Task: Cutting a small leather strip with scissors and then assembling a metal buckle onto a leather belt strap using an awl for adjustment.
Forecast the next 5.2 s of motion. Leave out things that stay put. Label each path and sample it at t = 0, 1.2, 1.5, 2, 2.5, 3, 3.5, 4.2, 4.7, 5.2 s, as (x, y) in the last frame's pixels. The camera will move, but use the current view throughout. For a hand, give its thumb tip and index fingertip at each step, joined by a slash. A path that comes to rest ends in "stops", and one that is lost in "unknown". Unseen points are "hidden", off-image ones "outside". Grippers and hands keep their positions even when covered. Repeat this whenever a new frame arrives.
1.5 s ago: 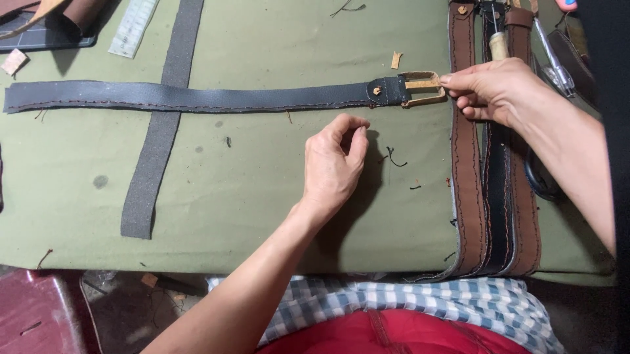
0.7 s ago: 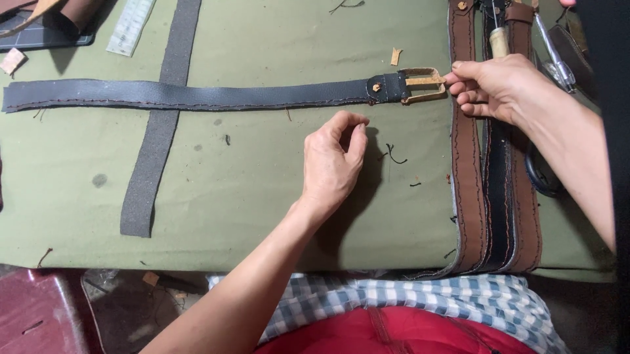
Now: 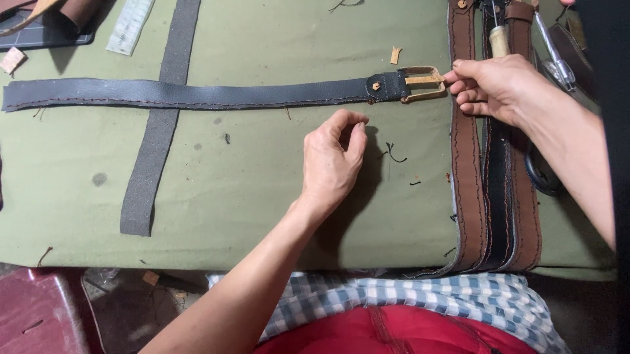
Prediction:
small tan strip with pointed tip: (424, 80) (425, 80) (425, 80) (425, 80) (424, 79) (428, 81) (417, 128) (399, 131) (383, 129) (385, 127)
awl with pale wooden handle: (498, 37) (498, 37) (498, 37) (498, 37) (498, 37) (498, 37) (498, 37) (498, 37) (505, 48) (458, 145)
left hand: (359, 130)/(367, 126) (359, 130)/(367, 127) (358, 131)/(367, 127) (358, 131)/(367, 126) (359, 130)/(367, 128) (357, 116)/(367, 108) (418, 134)/(415, 138) (394, 132)/(397, 143) (382, 128)/(383, 136) (384, 128)/(385, 133)
right hand: (451, 64)/(446, 79) (444, 73)/(447, 82) (445, 75)/(446, 82) (442, 74)/(447, 81) (440, 80)/(447, 83) (452, 83)/(453, 85) (426, 127)/(425, 128) (518, 81)/(529, 87) (507, 69)/(522, 54) (458, 123)/(440, 153)

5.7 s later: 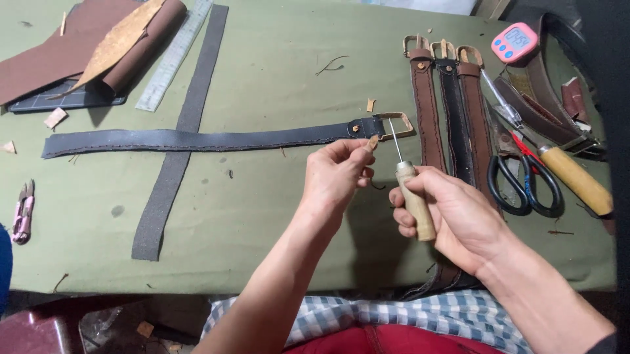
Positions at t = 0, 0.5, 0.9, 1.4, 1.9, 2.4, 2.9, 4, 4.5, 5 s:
small tan strip with pointed tip: (372, 145) (376, 124) (379, 130) (361, 135) (363, 139) (373, 133) (408, 100) (360, 79) (371, 76) (373, 78)
awl with pale wooden handle: (411, 187) (424, 181) (422, 184) (376, 167) (378, 152) (391, 169) stops
large black-handled scissors: (520, 163) (520, 163) (520, 163) (520, 163) (520, 163) (520, 163) (519, 167) (409, 126) (416, 132) (410, 129)
left hand: (375, 141)/(375, 149) (378, 121)/(379, 127) (380, 127)/(382, 121) (363, 134)/(362, 131) (365, 137)/(363, 134) (375, 131)/(374, 127) (412, 92)/(408, 89) (364, 77)/(367, 68) (373, 79)/(373, 74) (373, 80)/(375, 78)
right hand: (405, 180)/(401, 178) (412, 157)/(393, 156) (405, 165)/(397, 140) (381, 187)/(376, 160) (380, 189)/(377, 161) (480, 167)/(488, 145) (508, 189)/(535, 162) (411, 144)/(402, 197) (413, 146)/(378, 168) (411, 148)/(376, 148)

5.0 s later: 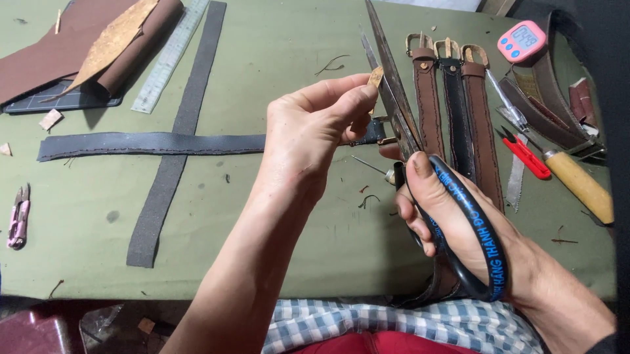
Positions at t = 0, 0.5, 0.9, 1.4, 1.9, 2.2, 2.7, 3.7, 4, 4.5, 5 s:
small tan strip with pointed tip: (374, 83) (375, 88) (375, 89) (375, 87) (374, 89) (373, 92) (376, 93) (372, 100) (376, 101) (376, 108) (374, 111)
large black-handled scissors: (412, 153) (415, 152) (415, 151) (412, 152) (417, 150) (419, 148) (420, 145) (419, 157) (421, 157) (425, 161) (419, 164)
left hand: (374, 85)/(377, 82) (378, 89)/(378, 89) (375, 93)/(376, 89) (373, 93)/(378, 88) (373, 96)/(376, 93) (373, 99)/(375, 95) (374, 100)/(379, 98) (370, 107)/(372, 110) (375, 109)/(375, 108) (375, 115)/(372, 116) (374, 119)/(374, 117)
right hand: (414, 156)/(377, 153) (412, 157)/(377, 159) (417, 156)/(379, 165) (427, 154)/(378, 168) (421, 158)/(380, 157) (418, 157)/(383, 163) (424, 157)/(382, 160) (428, 158)/(385, 165) (423, 158)/(386, 162) (420, 163)/(384, 171) (414, 167)/(381, 183)

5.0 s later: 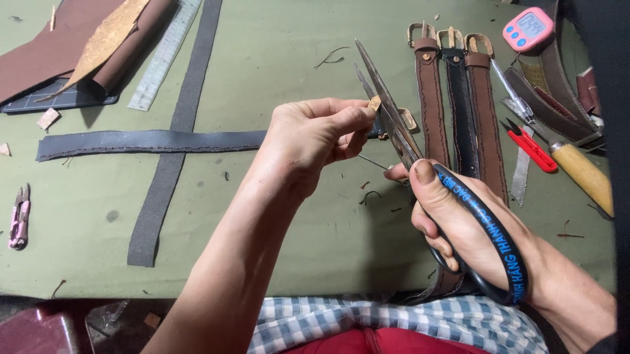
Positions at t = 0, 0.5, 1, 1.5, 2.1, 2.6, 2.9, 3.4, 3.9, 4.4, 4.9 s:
small tan strip with pointed tip: (373, 104) (374, 104) (365, 119) (348, 108) (365, 101) (366, 103) (366, 104) (369, 98) (362, 102) (360, 97) (363, 101)
large black-handled scissors: (414, 163) (415, 165) (417, 166) (441, 156) (415, 172) (415, 174) (417, 174) (422, 172) (419, 176) stops
left hand: (373, 112)/(373, 110) (373, 112)/(373, 111) (369, 109)/(370, 114) (358, 100)/(360, 101) (360, 102)/(363, 104) (360, 103)/(363, 106) (361, 105)/(365, 107) (358, 98)/(360, 95) (354, 98)/(352, 100) stops
right hand: (415, 161)/(382, 178) (416, 163)/(384, 189) (416, 168)/(386, 195) (444, 147)/(400, 177) (425, 167)/(377, 182) (423, 170)/(380, 183) (425, 169)/(382, 191) (428, 167)/(388, 197) (423, 171)/(386, 203) (436, 174)/(381, 192) (429, 176)/(387, 207)

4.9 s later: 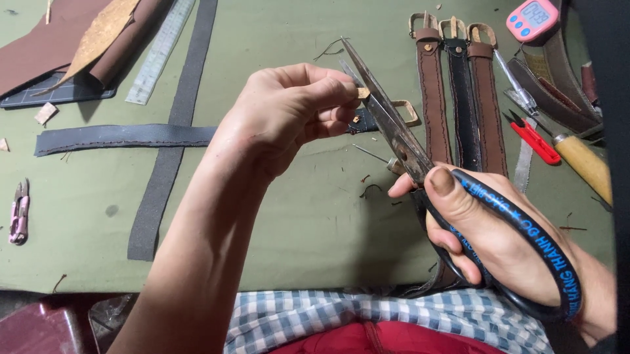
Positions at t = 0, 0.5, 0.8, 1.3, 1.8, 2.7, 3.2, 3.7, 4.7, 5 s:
small tan strip with pointed tip: (362, 93) (360, 98) (351, 87) (333, 84) (329, 91) (340, 83) (350, 97) (345, 101) (349, 102) (350, 105)
large black-handled scissors: (420, 171) (421, 177) (445, 158) (422, 171) (423, 171) (423, 173) (420, 178) stops
left hand: (355, 88)/(348, 93) (354, 93)/(336, 92) (345, 86)/(323, 88) (339, 81)/(319, 84) (343, 79)/(321, 84) (341, 85)/(339, 75) (337, 100)/(321, 69) (332, 103)/(316, 69) (337, 104)/(322, 69) (338, 106)/(325, 73)
right hand: (429, 169)/(387, 201) (425, 176)/(392, 210) (449, 154)/(406, 188) (434, 169)/(386, 191) (435, 169)/(383, 187) (435, 169)/(384, 185) (440, 176)/(375, 183) (453, 177)/(375, 184) (446, 179)/(376, 190) (444, 180)/(379, 197)

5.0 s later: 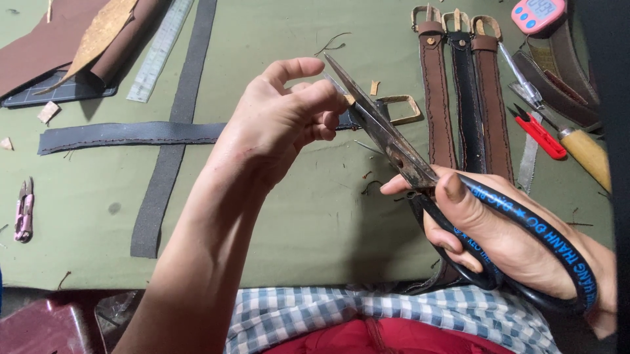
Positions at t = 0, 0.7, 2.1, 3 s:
small tan strip with pointed tip: (349, 99) (352, 101) (354, 66) (366, 76)
large black-handled scissors: (421, 176) (422, 180) (425, 160) (414, 163)
left hand: (337, 101)/(324, 68) (339, 100)/(326, 70) (352, 69)/(342, 62) (368, 81)/(362, 82)
right hand: (444, 175)/(380, 193) (434, 178)/(384, 205) (452, 156)/(379, 167) (423, 163)/(378, 177)

